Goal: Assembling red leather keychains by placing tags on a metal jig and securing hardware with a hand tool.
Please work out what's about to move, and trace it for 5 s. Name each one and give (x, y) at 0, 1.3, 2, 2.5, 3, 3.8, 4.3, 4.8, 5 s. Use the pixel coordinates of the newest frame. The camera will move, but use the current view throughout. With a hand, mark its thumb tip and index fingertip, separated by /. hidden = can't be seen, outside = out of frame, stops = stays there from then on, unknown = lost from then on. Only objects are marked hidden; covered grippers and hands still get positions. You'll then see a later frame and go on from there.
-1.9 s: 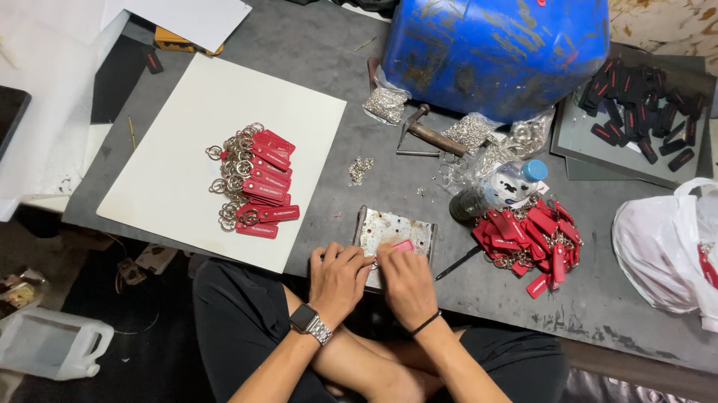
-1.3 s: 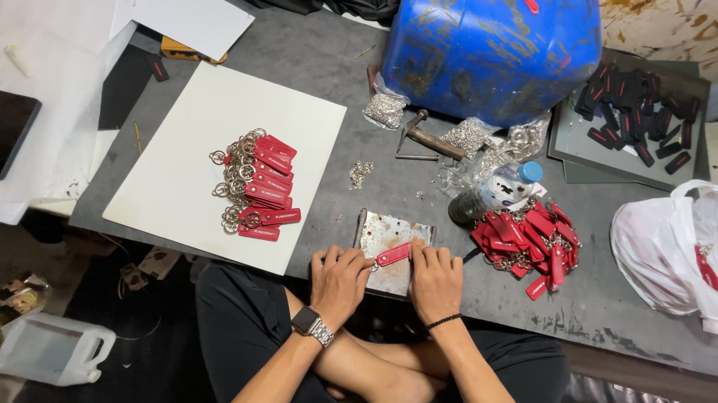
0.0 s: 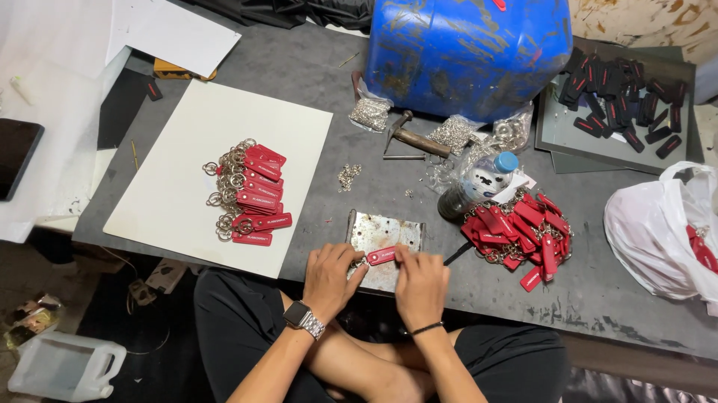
red leather keychain: (381, 256) (373, 258) (383, 252) (375, 258) (381, 257) (340, 277) (281, 275) (252, 222) (251, 216)
small tan cleaning pad: hidden hidden hidden hidden (435, 265) (381, 267) (318, 266) (291, 214) (303, 212)
left hand: (364, 266)/(361, 256) (360, 267)/(356, 257) (359, 266)/(354, 258) (364, 270)/(358, 260) (363, 270)/(361, 260) (314, 276)/(316, 279) (258, 273)/(256, 279) (231, 219)/(231, 219) (219, 219)/(212, 210)
right hand: (403, 267)/(401, 246) (391, 264)/(395, 245) (372, 273)/(368, 251) (391, 253)/(395, 241) (441, 278)/(438, 260) (392, 277)/(383, 262) (332, 274)/(322, 260) (298, 219)/(296, 207) (312, 221)/(309, 208)

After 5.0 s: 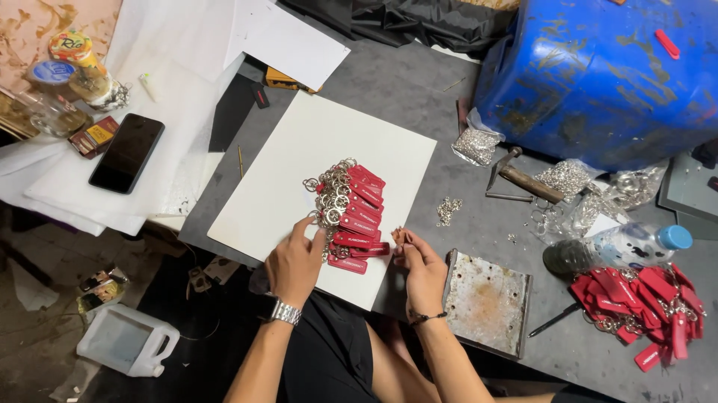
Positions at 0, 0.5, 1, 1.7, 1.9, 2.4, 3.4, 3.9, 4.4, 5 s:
small tan cleaning pad: (398, 235) (422, 301) (466, 334) (480, 340) (476, 344) (475, 337) (471, 359) (476, 359) (481, 354) (578, 305)
left hand: (320, 232)/(313, 221) (432, 318)/(427, 293) (463, 331)/(464, 327) (464, 341)/(466, 335) (471, 348)/(472, 330) (472, 354)/(474, 329) (461, 355)/(470, 358) (472, 358)/(471, 341) (483, 353)/(486, 341) (534, 279)/(535, 263)
right hand: (408, 246)/(404, 232) (434, 313)/(426, 296) (479, 339)/(466, 338) (490, 361)/(489, 338) (479, 371)/(486, 342) (494, 352)/(482, 338) (484, 370)/(474, 365) (485, 370)/(482, 341) (482, 362)/(468, 344) (590, 322)/(580, 298)

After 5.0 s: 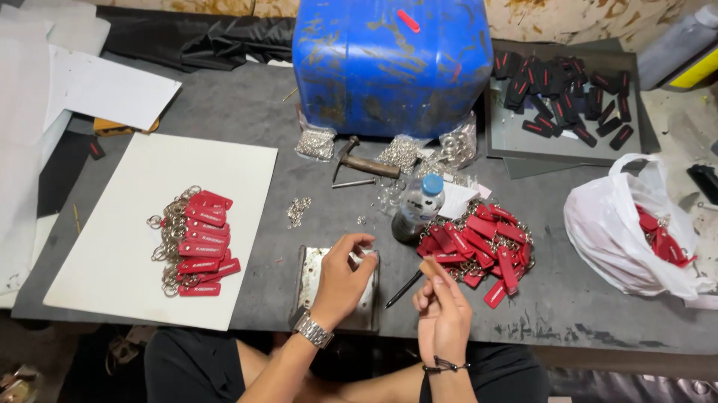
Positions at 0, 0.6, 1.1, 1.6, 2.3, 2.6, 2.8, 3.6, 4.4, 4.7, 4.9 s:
red leather keychain: hidden hidden hidden hidden hidden hidden hidden (472, 264) (338, 278) (344, 291) (343, 296)
small tan cleaning pad: (429, 269) (455, 245) (418, 269) (420, 279) (424, 287) (427, 296) (450, 300) (501, 307) (419, 306) (403, 318) (397, 322)
clear plastic bottle with blue cap: (418, 208) (421, 219) (357, 266) (367, 269) (392, 204) (410, 212) (417, 219) stops
left hand: (372, 258)/(372, 243) (411, 246)/(414, 196) (349, 279)/(369, 244) (356, 267)/(381, 244) (403, 228)/(376, 186) (416, 237)/(396, 197) (402, 253)/(378, 225) (465, 278)/(468, 282) (325, 292)/(332, 273) (344, 283)/(344, 267) (335, 277)/(358, 263)
right hand: (438, 281)/(431, 261) (462, 261)/(456, 241) (415, 290)/(411, 267) (421, 295)/(412, 274) (434, 304)/(432, 298) (437, 314)/(427, 293) (459, 318)/(449, 297) (507, 323)/(501, 304) (427, 322)/(416, 298) (414, 333)/(401, 311) (409, 339)/(396, 315)

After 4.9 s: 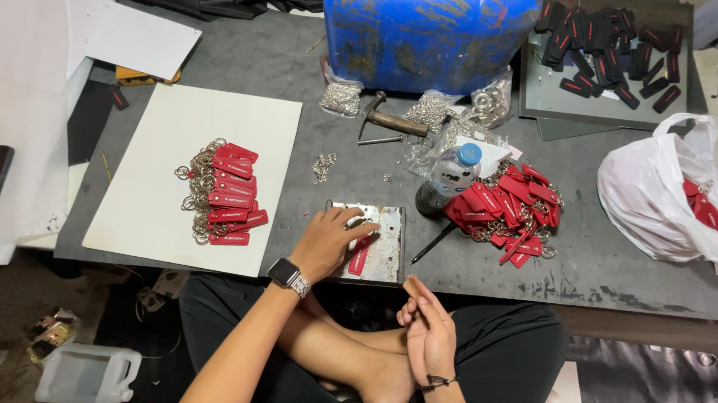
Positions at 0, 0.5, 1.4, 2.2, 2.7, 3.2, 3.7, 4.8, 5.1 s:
red leather keychain: (359, 256) (374, 254) (375, 246) stops
left hand: (351, 238)/(375, 225) (354, 255)/(349, 244) (354, 266)/(349, 254) stops
right hand: (423, 302)/(411, 279) (416, 301)/(405, 281) (363, 275)/(361, 247) (370, 268)/(365, 240) (371, 267)/(364, 242) (366, 282)/(359, 254) (382, 253)/(379, 238) (368, 256)/(360, 246) (364, 260)/(351, 249)

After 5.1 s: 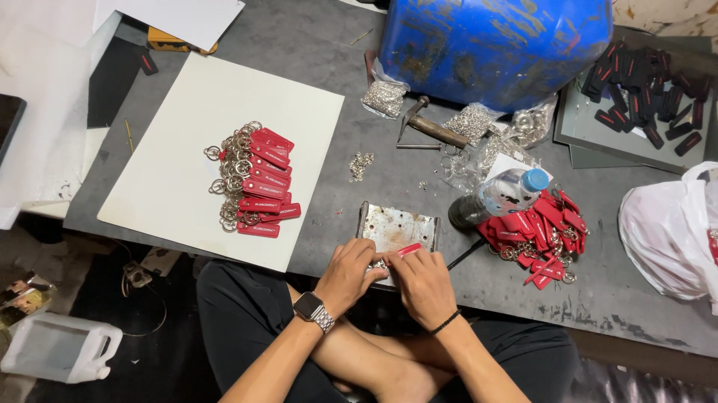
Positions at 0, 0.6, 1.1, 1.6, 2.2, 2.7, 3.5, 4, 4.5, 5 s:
red leather keychain: (404, 253) (400, 257) (402, 254) (403, 253) (404, 256) (404, 264) (391, 267) (392, 267) (401, 265) (398, 265)
small tan cleaning pad: hidden (420, 246) (407, 254) (394, 262) (438, 276) (424, 260) hidden hidden hidden (394, 271)
left hand: (387, 272)/(379, 260) (385, 273)/(379, 259) (382, 271)/(378, 255) (384, 272)/(377, 259) (383, 264)/(385, 260) (385, 273)/(382, 266) (378, 273)/(375, 262) (373, 274)/(371, 268) stops
right hand: (398, 265)/(386, 253) (418, 261)/(422, 238) (395, 277)/(399, 251) (392, 287)/(392, 256) (444, 291)/(436, 274) (421, 275)/(424, 253) (408, 272)/(406, 246) (401, 278)/(395, 253) (393, 286)/(385, 258) (393, 294)/(393, 265)

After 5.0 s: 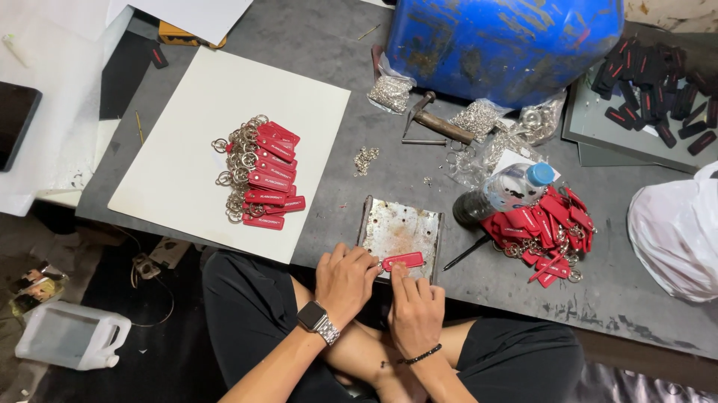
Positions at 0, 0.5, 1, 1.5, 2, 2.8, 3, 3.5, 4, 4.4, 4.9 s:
small tan cleaning pad: (398, 266) (401, 269) hidden hidden hidden hidden hidden (445, 259) (441, 268) (412, 251) (405, 246)
left hand: (375, 266)/(373, 265) (375, 265)/(374, 266) (375, 266)/(373, 267) (375, 266)/(373, 265) (375, 268)/(373, 267) (376, 267)/(374, 265) (376, 267)/(373, 266) (388, 276)/(376, 250) (384, 258)/(382, 243) (382, 266)/(380, 254) (379, 266)/(378, 255)
right hand: (396, 289)/(397, 261) (404, 288)/(403, 260) (419, 269)/(422, 249) (382, 280)/(382, 256) (409, 273)/(406, 247) (407, 272)/(405, 248) (391, 283)/(383, 257) (450, 270)/(446, 254) (453, 279)/(444, 265) (408, 266)/(410, 246) (407, 267)/(405, 239)

